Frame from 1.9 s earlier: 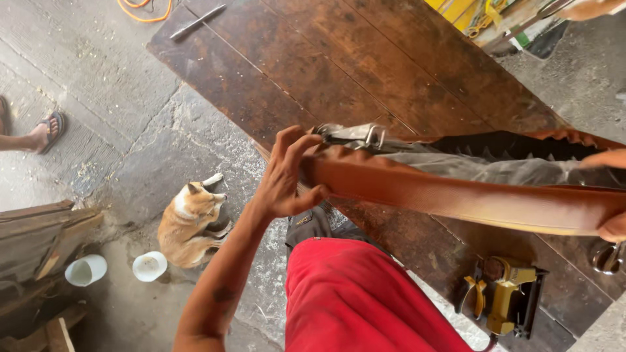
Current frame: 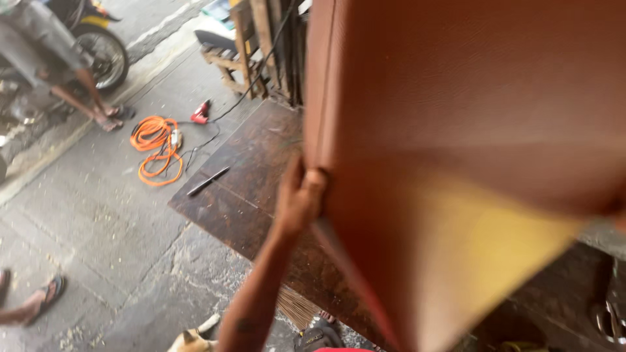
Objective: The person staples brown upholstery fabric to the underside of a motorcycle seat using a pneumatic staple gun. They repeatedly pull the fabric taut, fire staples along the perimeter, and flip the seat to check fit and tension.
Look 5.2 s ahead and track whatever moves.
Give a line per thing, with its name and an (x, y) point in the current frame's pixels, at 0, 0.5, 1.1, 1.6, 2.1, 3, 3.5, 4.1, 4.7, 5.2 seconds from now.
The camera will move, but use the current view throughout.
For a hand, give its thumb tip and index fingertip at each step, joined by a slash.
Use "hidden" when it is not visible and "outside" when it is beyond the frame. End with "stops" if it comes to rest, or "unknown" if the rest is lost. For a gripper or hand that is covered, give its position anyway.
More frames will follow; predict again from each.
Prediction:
motorcycle seat with brown cover: (460, 156) (390, 265) (407, 314) (436, 330) (424, 328) (419, 323) (423, 330) (408, 334) (383, 341) (347, 260)
left hand: (321, 174)/(320, 158) (288, 325)/(264, 274) (284, 322)/(276, 309) (372, 341)/(368, 312) (497, 284)/(478, 300) (497, 285)/(474, 292) (483, 285)/(473, 291) (361, 319)/(365, 299) outside/(314, 302) (292, 332)/(295, 289)
right hand: outside/(599, 132) (450, 277)/(410, 261) (539, 303)/(542, 288) (530, 306)/(525, 292) (532, 300)/(518, 289) (517, 282)/(500, 287) (507, 308)/(501, 294) (497, 310)/(493, 310) outside/(510, 348) (432, 336)/(455, 330)

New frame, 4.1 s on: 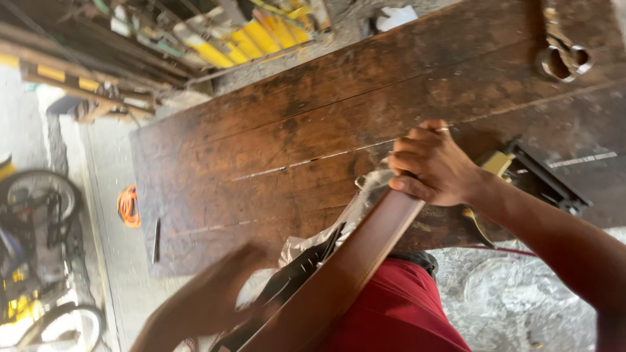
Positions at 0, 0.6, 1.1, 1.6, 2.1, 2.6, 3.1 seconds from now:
motorcycle seat with brown cover: (328, 269) (321, 282) (276, 222) (287, 230) stops
left hand: (272, 300)/(276, 271) outside/(238, 309) (280, 306)/(256, 279) (321, 277)/(310, 253) (400, 248)/(408, 221) (398, 243)/(414, 213) (404, 247)/(419, 212)
right hand: (393, 180)/(403, 172) (460, 226)/(451, 181) (388, 218)/(403, 197) (408, 225)/(409, 215) (396, 226)/(403, 206) (413, 229)/(415, 205) (498, 202)/(526, 155)

